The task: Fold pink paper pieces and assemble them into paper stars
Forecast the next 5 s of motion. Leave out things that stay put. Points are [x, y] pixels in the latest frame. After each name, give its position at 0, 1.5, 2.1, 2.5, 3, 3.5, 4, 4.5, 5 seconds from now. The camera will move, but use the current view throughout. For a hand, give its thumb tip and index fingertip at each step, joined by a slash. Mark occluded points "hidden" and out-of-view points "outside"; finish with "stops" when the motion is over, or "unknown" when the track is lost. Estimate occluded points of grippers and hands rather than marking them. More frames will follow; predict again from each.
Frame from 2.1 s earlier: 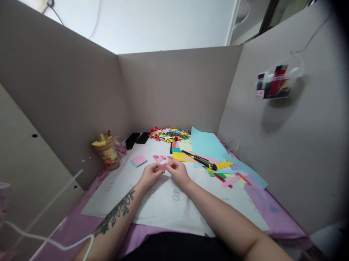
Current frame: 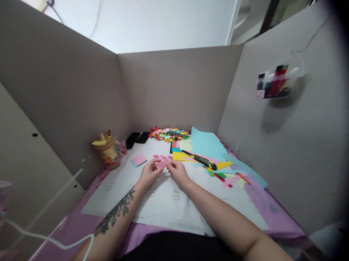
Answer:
small pink folding paper: [162, 165] [163, 162] [164, 161] [164, 162] [163, 163] [163, 162] [165, 165] [157, 167] [159, 173]
left hand: [163, 168]/[161, 161] [162, 166]/[159, 161] [162, 167]/[158, 160] [159, 167]/[157, 162] [157, 166]/[157, 162] [158, 167]/[157, 163] [161, 168]/[159, 160] [155, 170]/[154, 163] [157, 182]/[162, 182]
right hand: [167, 164]/[169, 169] [164, 164]/[166, 167] [167, 161]/[170, 165] [173, 158]/[172, 159] [171, 158]/[171, 163] [172, 157]/[171, 160] [171, 169]/[167, 167] [164, 175]/[160, 176] [166, 177]/[163, 181]

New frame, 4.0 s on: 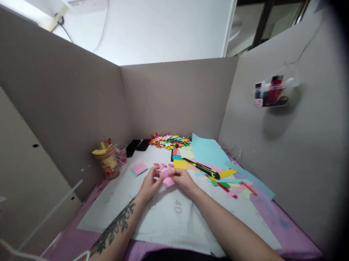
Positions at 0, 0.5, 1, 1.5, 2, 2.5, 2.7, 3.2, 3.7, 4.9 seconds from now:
small pink folding paper: [166, 175] [158, 177] [160, 183] [162, 185] [161, 185] [161, 184] [161, 184] [161, 185] [163, 184] [160, 184]
left hand: [162, 178]/[160, 169] [156, 179]/[155, 172] [158, 193]/[164, 193] [158, 197]/[165, 195] [158, 198]/[164, 195] [160, 198]/[166, 192] [160, 198]/[165, 193] [160, 198]/[164, 195] [160, 198]/[164, 195] [156, 187]/[157, 190]
right hand: [172, 179]/[169, 176] [165, 185]/[161, 186] [168, 187]/[165, 191] [168, 188]/[167, 190] [167, 184]/[166, 186] [166, 183]/[166, 186] [166, 183]/[166, 186] [166, 184]/[166, 184] [172, 181]/[168, 181] [170, 195]/[160, 194]

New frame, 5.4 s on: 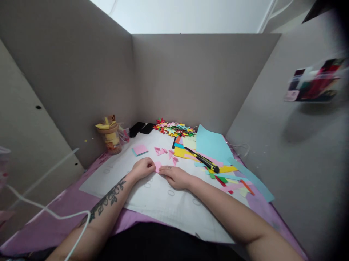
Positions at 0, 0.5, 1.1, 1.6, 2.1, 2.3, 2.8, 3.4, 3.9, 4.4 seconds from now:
small pink folding paper: [158, 167] [158, 167] [156, 167] [155, 169] [163, 173] [163, 173] [158, 166] [157, 169] stops
left hand: [155, 167]/[154, 170] [154, 167]/[154, 169] [149, 167]/[153, 165] [149, 167]/[153, 166] [161, 166]/[160, 162] [161, 167]/[158, 164] [157, 170]/[158, 168] [154, 179]/[162, 176] stops
right hand: [167, 178]/[157, 174] [167, 178]/[157, 176] [158, 180]/[152, 173] [165, 177]/[159, 174] [164, 167]/[163, 163] [166, 164]/[165, 160] [160, 170]/[159, 171] [163, 172]/[159, 175] [163, 170]/[162, 172] [163, 168]/[163, 170]

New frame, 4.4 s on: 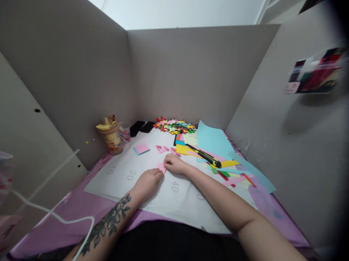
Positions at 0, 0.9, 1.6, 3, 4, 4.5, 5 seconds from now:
left hand: [159, 178]/[166, 175] [159, 178]/[165, 175] [159, 179]/[165, 178] [151, 171]/[156, 164] [158, 169]/[161, 168] [162, 166]/[162, 168] [161, 166]/[161, 167]
right hand: [165, 165]/[165, 167] [165, 165]/[165, 167] [164, 165]/[165, 166] [170, 174]/[163, 174] [169, 173]/[162, 172] [169, 175]/[163, 176] [169, 175]/[161, 175]

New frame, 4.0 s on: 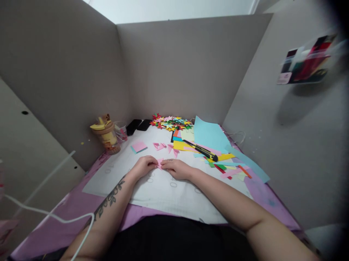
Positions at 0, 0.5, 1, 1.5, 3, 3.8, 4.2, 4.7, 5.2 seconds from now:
small pink folding paper: [160, 164] [161, 165] [161, 165] [161, 166] [159, 163] [163, 153] [163, 156] [164, 155] [164, 158]
left hand: [156, 166]/[158, 165] [160, 163]/[160, 165] [159, 163]/[159, 164] [159, 163]/[159, 164] [156, 155]/[157, 156] [163, 156]/[162, 157] [165, 158]/[163, 152] [159, 156]/[160, 156] [161, 158]/[162, 158]
right hand: [166, 170]/[160, 169] [166, 172]/[160, 173] [166, 172]/[159, 172] [166, 172]/[160, 173] [167, 173]/[161, 170] [167, 157]/[169, 161] [168, 159]/[170, 162] [173, 155]/[171, 155] [171, 158]/[169, 159]

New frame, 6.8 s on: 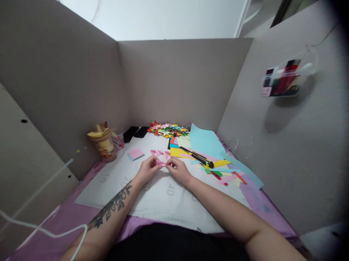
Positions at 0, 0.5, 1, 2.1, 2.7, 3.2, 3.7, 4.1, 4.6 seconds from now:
left hand: [162, 166]/[159, 163] [162, 166]/[161, 160] [163, 167]/[163, 162] [161, 163]/[159, 160] [160, 163]/[159, 163] [162, 168]/[166, 166] [163, 171]/[168, 170] stops

